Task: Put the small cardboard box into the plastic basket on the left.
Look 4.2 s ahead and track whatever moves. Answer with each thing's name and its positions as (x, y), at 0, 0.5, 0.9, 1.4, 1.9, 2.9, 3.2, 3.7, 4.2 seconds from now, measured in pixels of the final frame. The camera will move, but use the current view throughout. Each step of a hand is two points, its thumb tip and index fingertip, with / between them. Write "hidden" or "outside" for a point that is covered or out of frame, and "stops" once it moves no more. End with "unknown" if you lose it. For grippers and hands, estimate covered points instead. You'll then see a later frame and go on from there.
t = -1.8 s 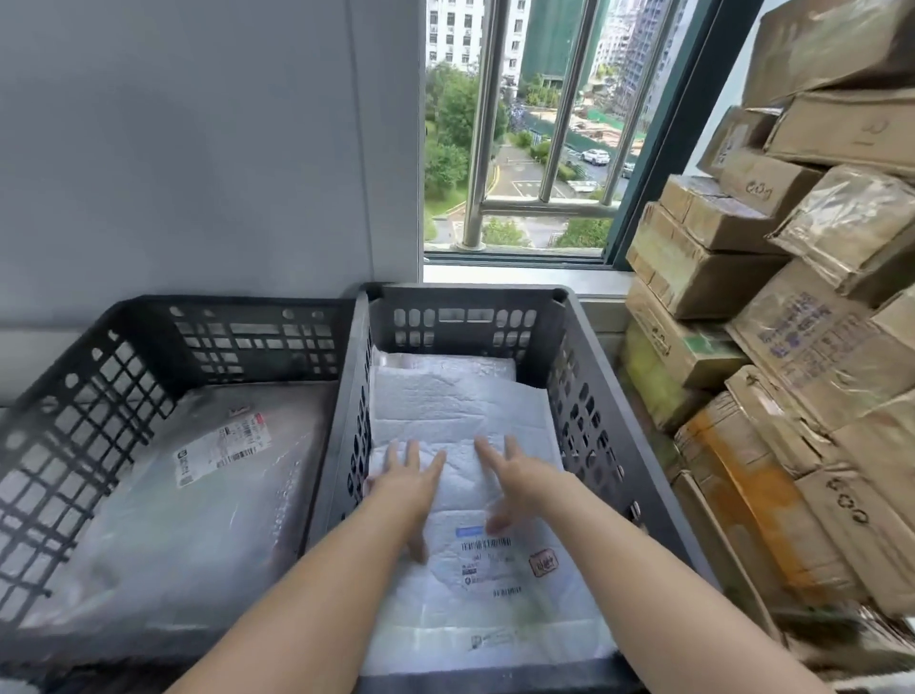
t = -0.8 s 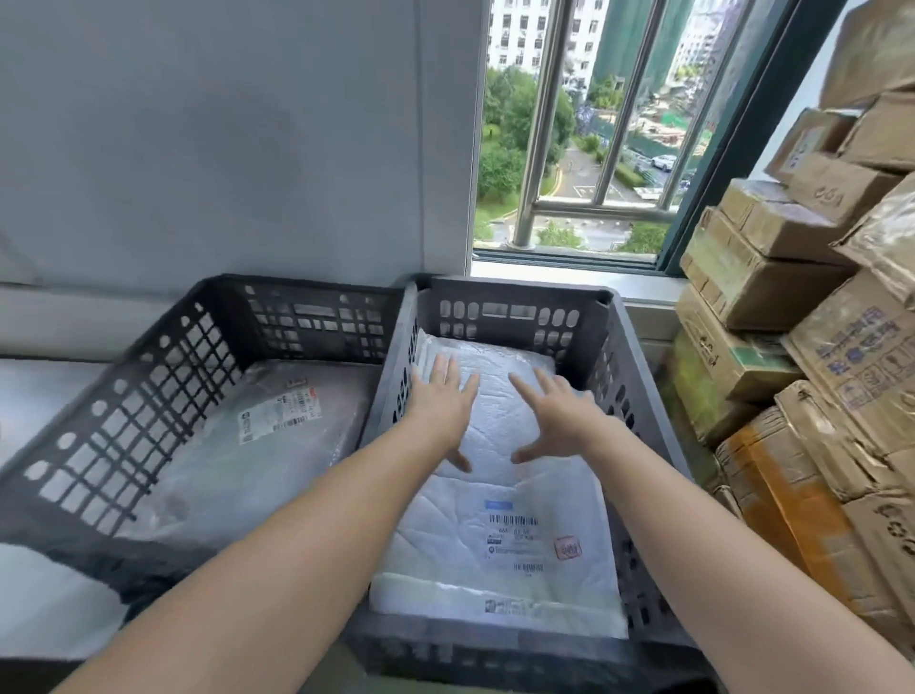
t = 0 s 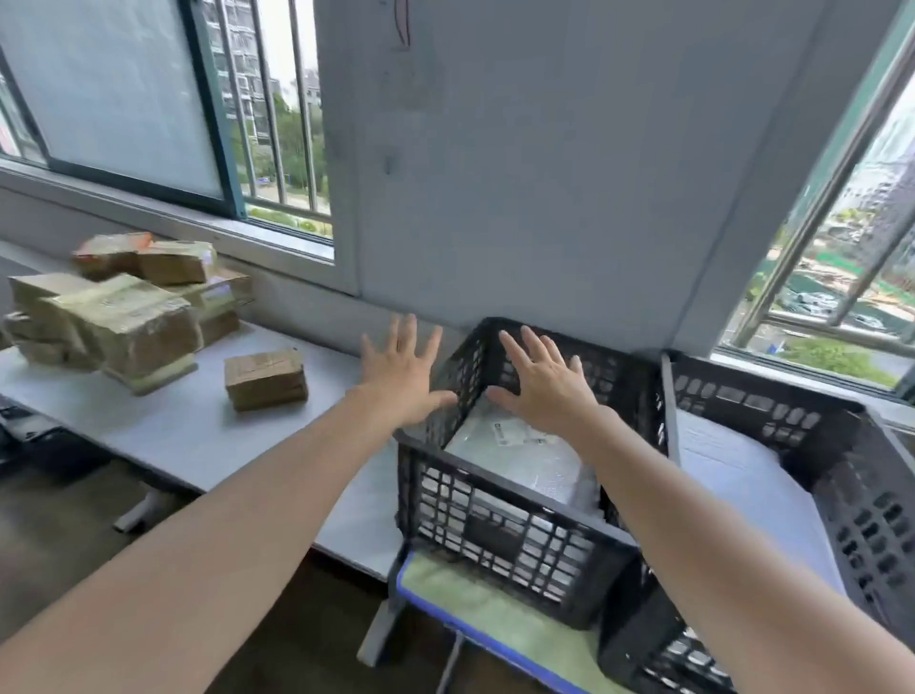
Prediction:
small brown cardboard box with white label: (266, 379) (266, 379) (266, 379) (266, 379) (263, 374) (304, 318) (310, 309) (311, 296) (313, 293)
left hand: (457, 389)/(435, 319) (246, 392)/(222, 333) (218, 362)/(194, 320) (232, 369)/(214, 340) (239, 392)/(234, 366) (276, 302)/(278, 277) (283, 275)/(286, 271) (283, 262)/(286, 267) (293, 268)/(304, 255)
right hand: (487, 385)/(505, 327) (278, 381)/(295, 325) (251, 358)/(264, 320) (265, 368)/(279, 340) (271, 376)/(293, 355) (320, 282)/(337, 292) (325, 275)/(334, 281) (326, 264)/(326, 271) (316, 244)/(320, 249)

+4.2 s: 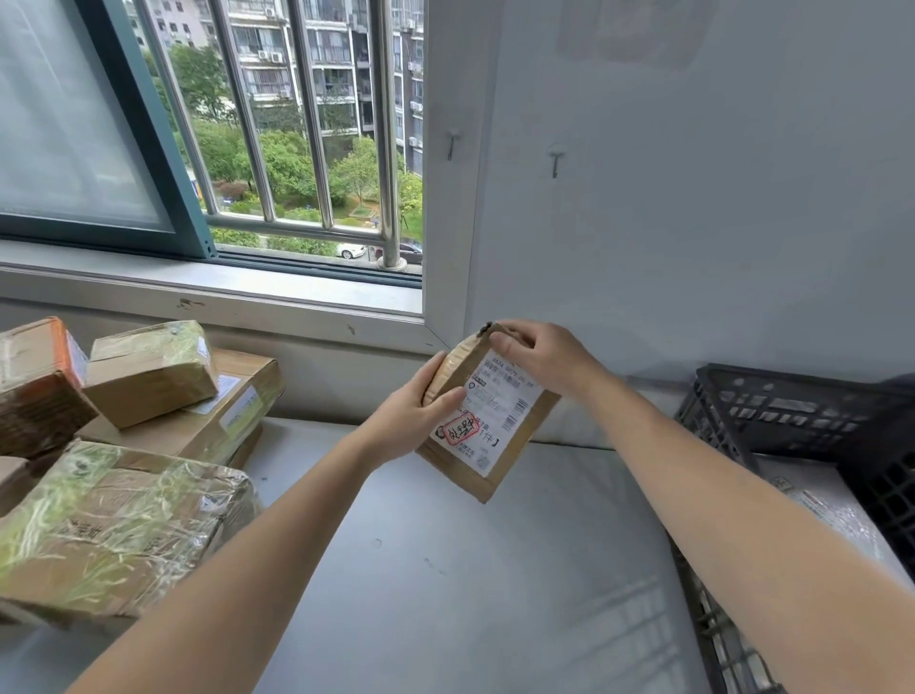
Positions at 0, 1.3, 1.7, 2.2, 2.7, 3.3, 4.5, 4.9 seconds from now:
small brown cardboard box with white label: (483, 412) (477, 321) (510, 308) (787, 336) (882, 443) (764, 456) (757, 464) (752, 467)
left hand: (464, 389)/(449, 349) (442, 328)/(449, 310) (473, 313)/(491, 292) (740, 330)/(748, 312) (866, 438)/(835, 405) (798, 487)/(744, 435) (754, 502)/(746, 450) unknown
right hand: (490, 335)/(483, 336) (520, 289)/(520, 252) (557, 276)/(563, 242) (847, 307)/(857, 295) (912, 412)/(898, 410) (777, 462)/(768, 452) (766, 526)/(765, 442) (764, 527)/(753, 445)

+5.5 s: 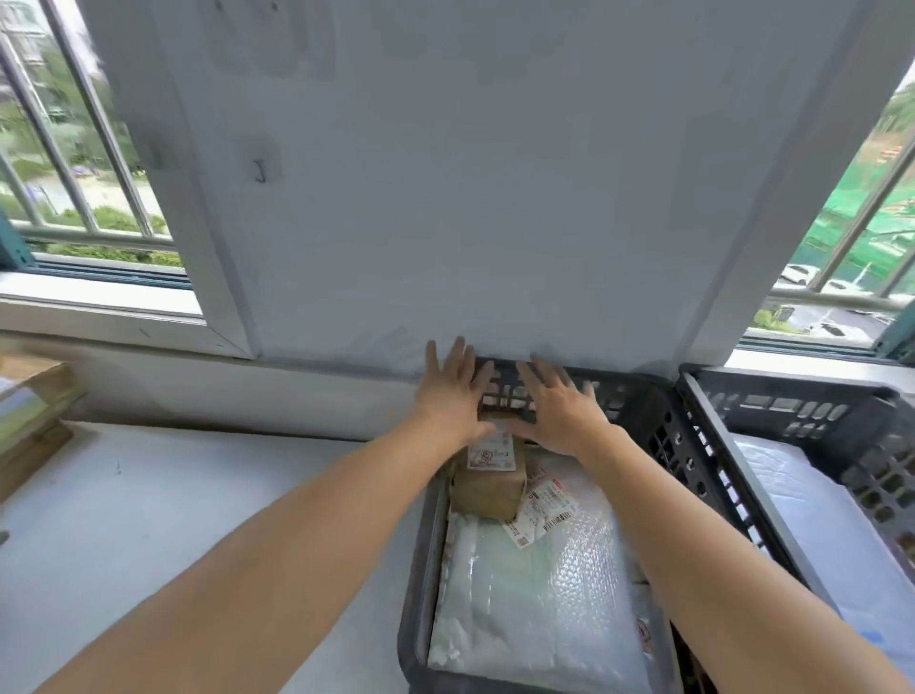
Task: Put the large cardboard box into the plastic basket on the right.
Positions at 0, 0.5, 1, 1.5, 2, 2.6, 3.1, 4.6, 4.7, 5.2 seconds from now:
large cardboard box with yellow-green tape: outside outside outside outside outside outside outside (36, 601) (40, 592) (42, 609)
left hand: (498, 421)/(488, 353) (167, 460)/(139, 373) outside outside outside outside outside outside outside outside
right hand: (499, 421)/(518, 354) (197, 459)/(220, 364) outside outside outside outside outside/(39, 386) (29, 533)/(104, 480) (30, 562)/(110, 499) (22, 605)/(134, 547)

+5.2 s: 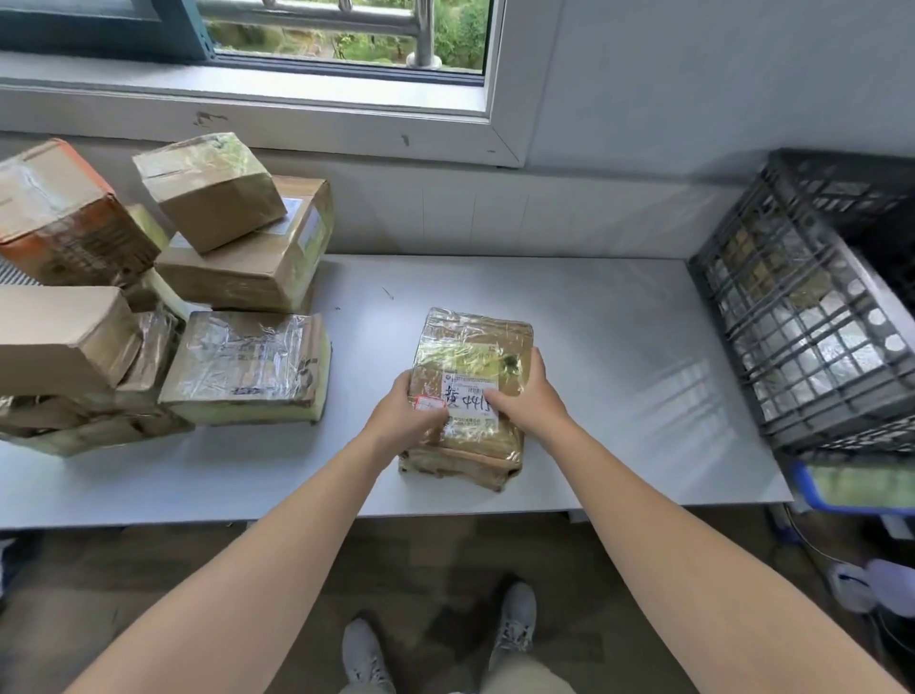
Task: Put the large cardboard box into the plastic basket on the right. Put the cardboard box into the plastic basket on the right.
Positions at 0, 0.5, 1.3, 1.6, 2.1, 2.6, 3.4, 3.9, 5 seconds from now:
large cardboard box with yellow-green tape: (469, 396) (480, 272) (488, 228) (488, 221) (827, 201) outside outside (895, 255) (880, 257)
left hand: (445, 410)/(427, 376) (456, 311)/(407, 274) (455, 279)/(400, 232) (452, 272)/(391, 225) (783, 260)/(799, 153) outside outside outside/(887, 218) outside
right hand: (481, 389)/(534, 342) (510, 290)/(548, 231) (516, 258)/(568, 176) (538, 239)/(579, 172) outside outside outside outside/(911, 223) outside

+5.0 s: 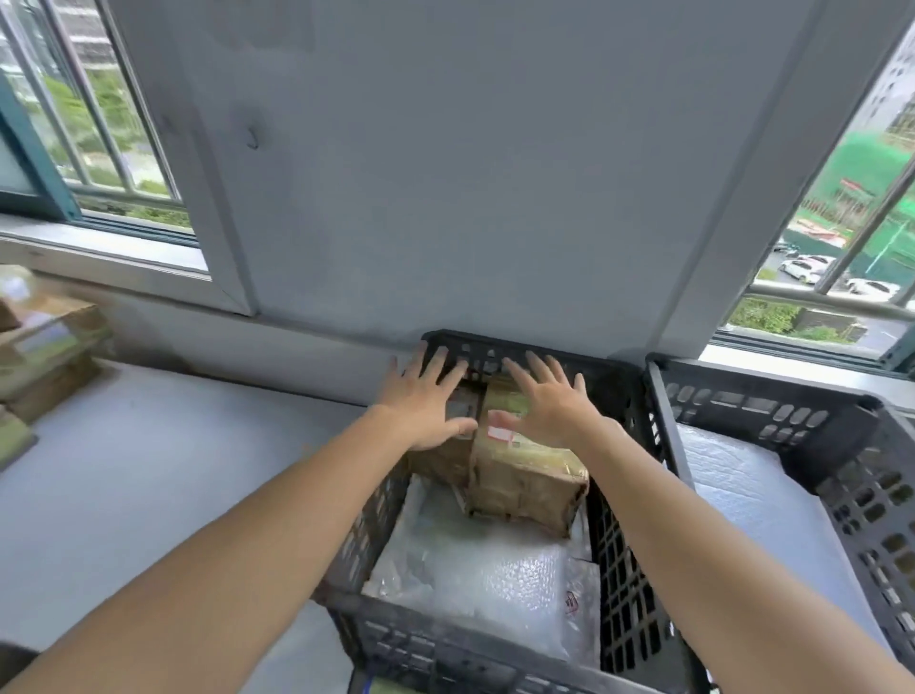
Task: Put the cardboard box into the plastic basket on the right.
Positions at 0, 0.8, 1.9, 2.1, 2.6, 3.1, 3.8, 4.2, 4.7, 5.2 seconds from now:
left hand: (476, 417)/(463, 355) outside outside outside outside outside outside outside outside outside
right hand: (487, 411)/(507, 354) outside outside outside outside outside/(41, 394) outside/(20, 341) outside/(72, 341) outside/(68, 332) outside

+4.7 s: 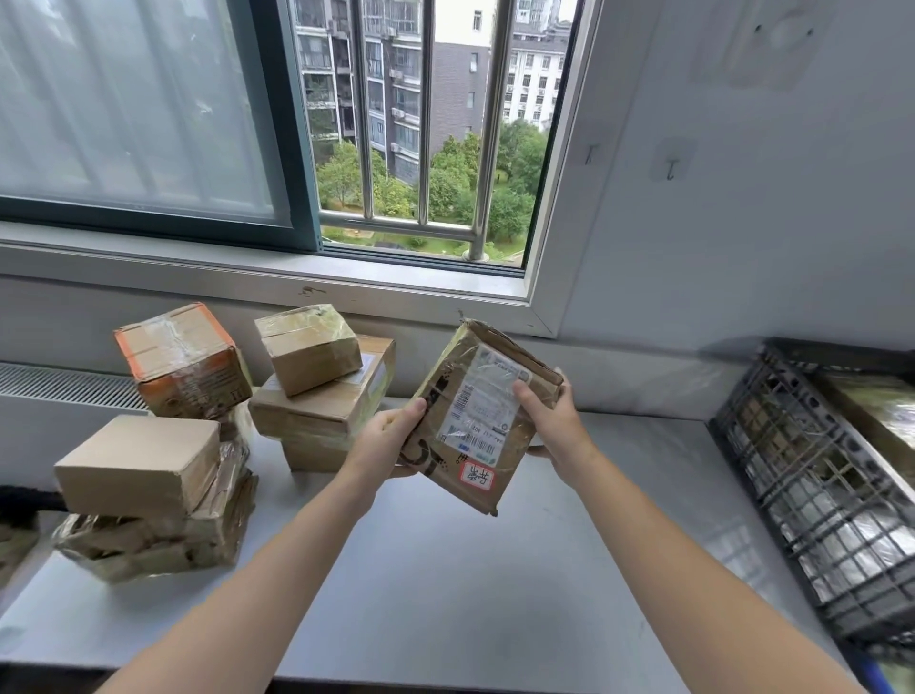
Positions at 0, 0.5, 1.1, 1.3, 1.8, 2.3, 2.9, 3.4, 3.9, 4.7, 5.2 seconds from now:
flat cardboard box with clear tape and red-edged sticker: (479, 416) (460, 454) (482, 414) (489, 388) (493, 384) (485, 397) (477, 392) (463, 379) (667, 397) outside outside
left hand: (422, 400)/(435, 424) (469, 435)/(444, 380) (468, 375)/(442, 310) (451, 361)/(401, 326) (460, 368)/(431, 318) (453, 386)/(426, 333) (442, 391)/(408, 326) (426, 377)/(399, 311) (622, 385)/(603, 298) outside outside
right hand: (510, 382)/(539, 373) (486, 441)/(485, 373) (503, 395)/(509, 351) (531, 364)/(526, 351) (542, 354)/(537, 331) (515, 371)/(534, 336) (509, 367)/(527, 330) (500, 354)/(528, 311) (695, 390)/(766, 324) outside outside

